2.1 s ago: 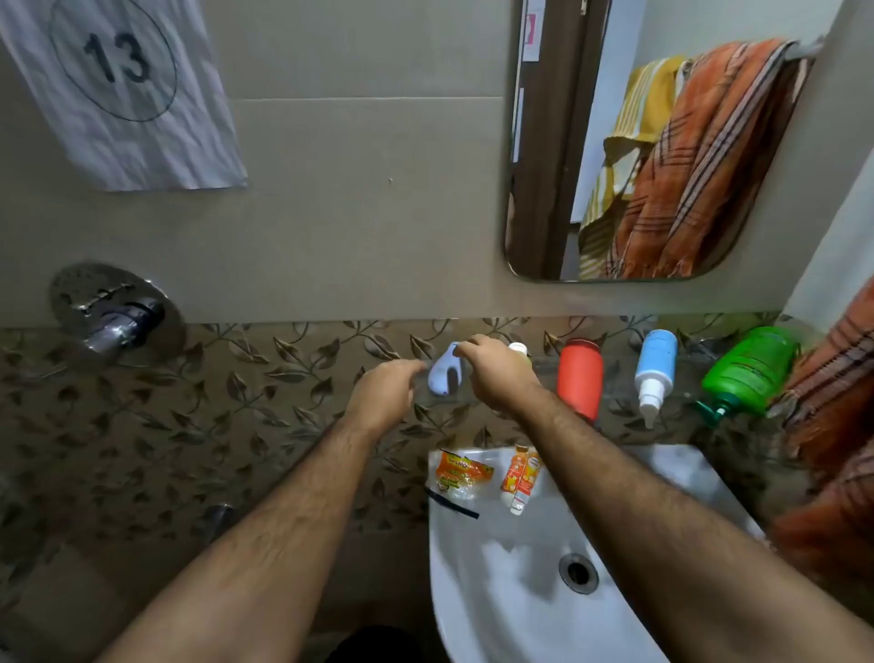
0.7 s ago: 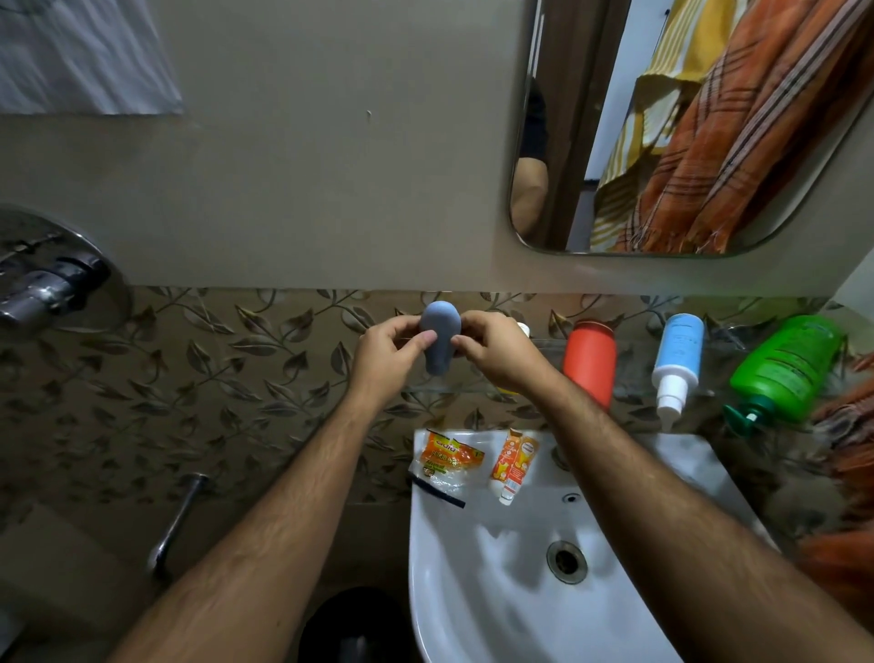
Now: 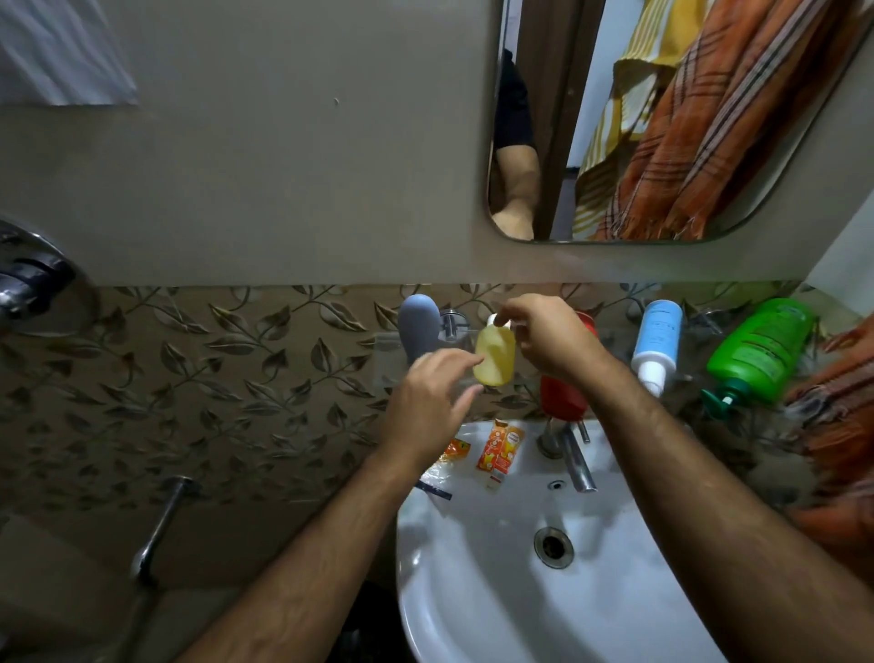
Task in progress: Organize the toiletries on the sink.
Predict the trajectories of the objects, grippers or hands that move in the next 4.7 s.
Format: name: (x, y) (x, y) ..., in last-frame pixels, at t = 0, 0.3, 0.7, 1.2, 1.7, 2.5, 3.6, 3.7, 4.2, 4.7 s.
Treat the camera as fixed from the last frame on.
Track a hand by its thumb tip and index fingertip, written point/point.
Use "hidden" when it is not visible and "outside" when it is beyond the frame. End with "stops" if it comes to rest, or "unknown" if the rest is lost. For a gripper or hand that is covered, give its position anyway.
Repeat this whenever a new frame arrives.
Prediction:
small yellow squeeze bottle: (494, 353) (494, 353) (499, 345) (504, 327) stops
red conditioner bottle: (567, 376) (567, 376) (567, 376) (567, 376) (567, 376) (572, 365) (607, 302) (607, 303) (597, 298) (593, 299)
light blue bottle with white pump: (655, 343) (655, 343) (655, 343) (655, 343) (655, 343) (655, 343) (655, 343) (655, 343) (655, 343) (641, 353)
left hand: (477, 387)/(477, 353) (488, 392)/(487, 344) (492, 369)/(489, 339) (502, 341)/(487, 311) (497, 337)/(478, 302) (542, 422)/(554, 362) (589, 326)/(577, 291) (589, 326)/(576, 291) (587, 322)/(572, 289) (614, 404)/(615, 365)
right hand: (520, 329)/(496, 319) (525, 355)/(496, 329) (505, 366)/(495, 327) (514, 323)/(509, 324) (516, 330)/(509, 313) (594, 377)/(574, 350) (611, 312)/(604, 296) (612, 320)/(605, 299) (609, 322)/(596, 293) (680, 346)/(645, 329)

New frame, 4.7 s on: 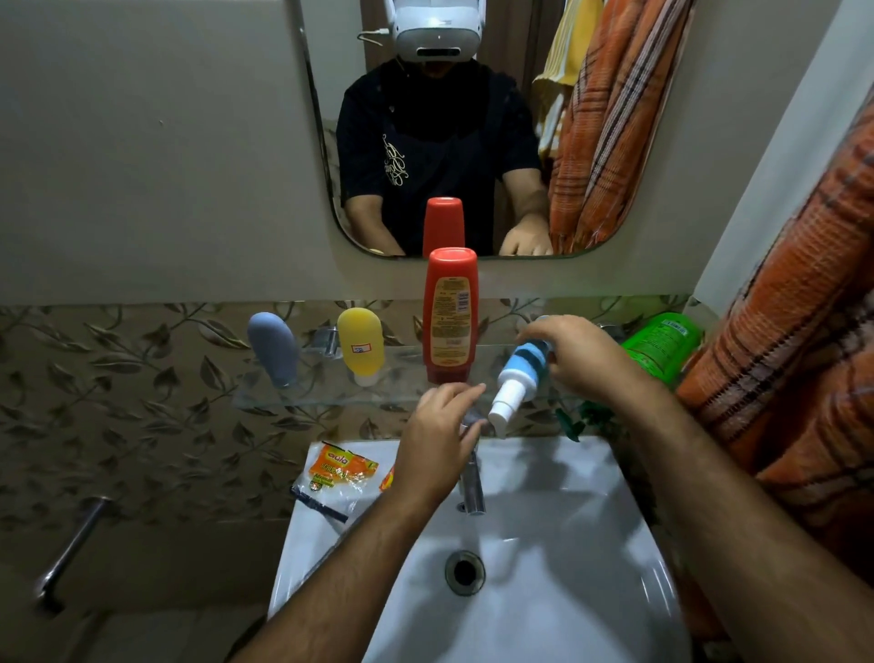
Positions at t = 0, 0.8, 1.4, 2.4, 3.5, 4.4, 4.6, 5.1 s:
light blue bottle with white pump: (523, 370) (542, 335) (542, 326) stops
green pump bottle: (650, 355) (650, 355) (650, 355) (639, 367) (670, 313) (662, 308) stops
left hand: (480, 424)/(480, 383) (523, 375)/(511, 319) (534, 364)/(515, 316) (544, 402)/(588, 370) (646, 340)/(635, 294) (638, 355)/(626, 315) stops
right hand: (549, 363)/(517, 346) (543, 353)/(530, 312) (549, 347)/(542, 308) (645, 424)/(622, 357) (679, 301)/(681, 280) (658, 349)/(672, 308) (659, 343)/(669, 306) (655, 344)/(664, 307)

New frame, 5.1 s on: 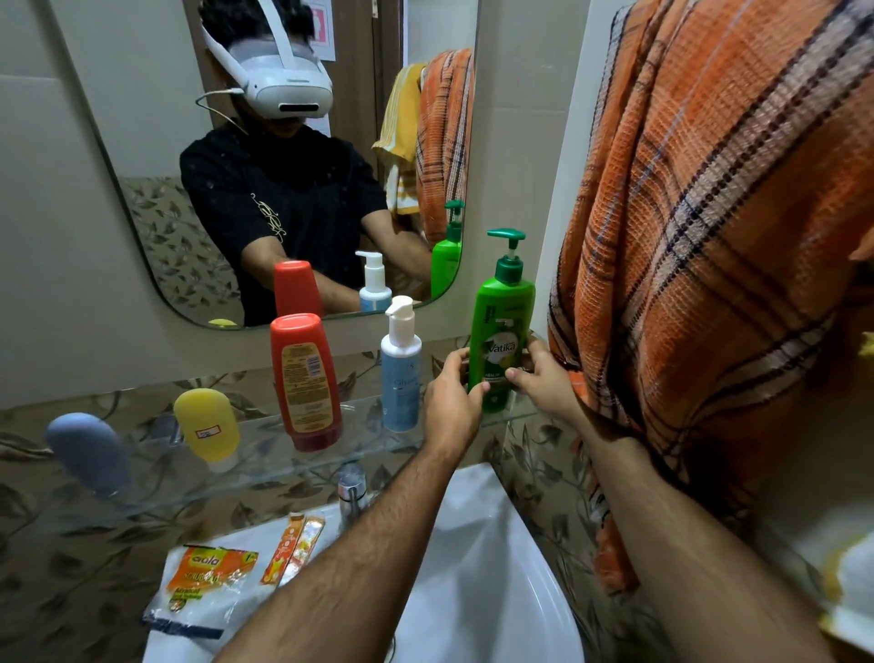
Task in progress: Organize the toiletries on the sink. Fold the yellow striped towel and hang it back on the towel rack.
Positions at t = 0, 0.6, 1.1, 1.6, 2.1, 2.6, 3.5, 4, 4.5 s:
yellow and white striped towel: (849, 581) (849, 581) (849, 581) (849, 581) (849, 581) outside outside (723, 646) outside
left hand: (487, 383)/(471, 349) (497, 478)/(463, 415) (340, 637)/(340, 504) outside/(353, 535) unknown
right hand: (502, 373)/(505, 339) (485, 426)/(519, 375) (339, 584)/(428, 487) outside/(525, 556) unknown

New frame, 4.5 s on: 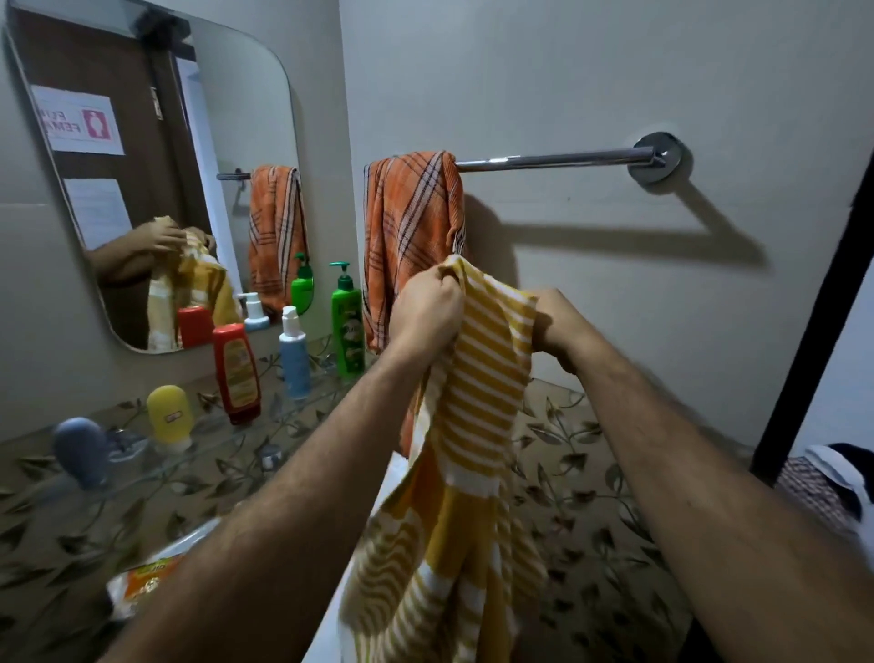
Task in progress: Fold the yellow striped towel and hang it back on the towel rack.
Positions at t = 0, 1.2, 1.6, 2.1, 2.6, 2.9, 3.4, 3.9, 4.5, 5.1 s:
yellow and white striped towel: (457, 472) (341, 627) (290, 648) outside outside outside outside outside outside outside
left hand: (441, 279)/(462, 288) (268, 439)/(277, 456) (216, 493)/(221, 508) (113, 600)/(126, 600) outside outside outside outside outside outside
right hand: (513, 322)/(507, 323) (272, 458)/(286, 464) (246, 473)/(248, 488) (226, 527)/(241, 516) (124, 594)/(125, 600) (92, 550)/(63, 563) outside outside outside outside

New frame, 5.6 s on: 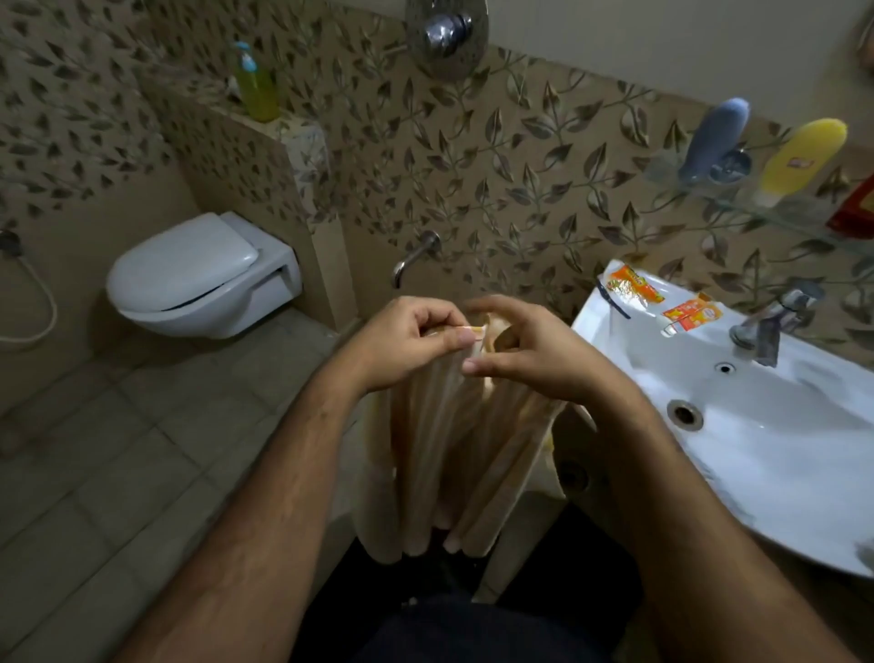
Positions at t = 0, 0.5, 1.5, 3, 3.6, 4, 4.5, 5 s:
yellow and white striped towel: (444, 451) (476, 467) (602, 454) (488, 415) (502, 439) (499, 425) (493, 412) (490, 420)
left hand: (473, 334)/(471, 343) (480, 362)/(483, 369) (564, 392)/(549, 398) (426, 317)/(423, 326) (484, 356)/(490, 354) (436, 303)/(443, 306) (451, 294)/(459, 298) (476, 316)/(476, 290)
right hand: (462, 370)/(466, 325) (494, 397)/(491, 337) (597, 364)/(599, 347) (507, 290)/(497, 279) (491, 330)/(473, 303) (503, 334)/(526, 346) (489, 301)/(505, 315) (480, 297)/(481, 305)

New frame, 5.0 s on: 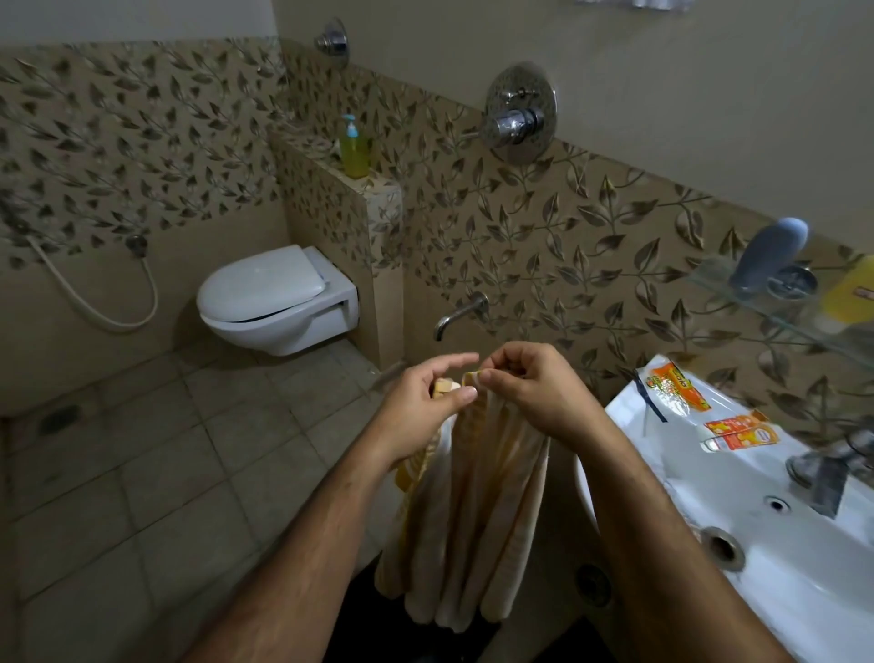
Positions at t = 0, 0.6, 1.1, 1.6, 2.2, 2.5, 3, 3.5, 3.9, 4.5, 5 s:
yellow and white striped towel: (464, 499) (473, 496) (470, 481) (480, 500) (495, 504) (505, 489) (528, 493) (564, 523) (585, 536) (571, 541) (478, 504)
left hand: (473, 391)/(479, 365) (467, 376)/(462, 332) (440, 365)/(450, 364) (461, 372)/(465, 373) (500, 391)/(506, 391) (499, 387)/(504, 362) (500, 381)/(505, 374) (553, 409)/(562, 401) (573, 426)/(580, 391) (519, 421)/(534, 419) (458, 399)/(457, 396)
right hand: (478, 373)/(478, 380) (489, 370)/(515, 391) (501, 378)/(507, 400) (499, 390)/(507, 404) (506, 392)/(521, 407) (537, 379)/(548, 396) (562, 393)/(571, 407) (564, 406)/(578, 417) (596, 414)/(602, 425) (595, 436)/(597, 445) (524, 401)/(514, 402)

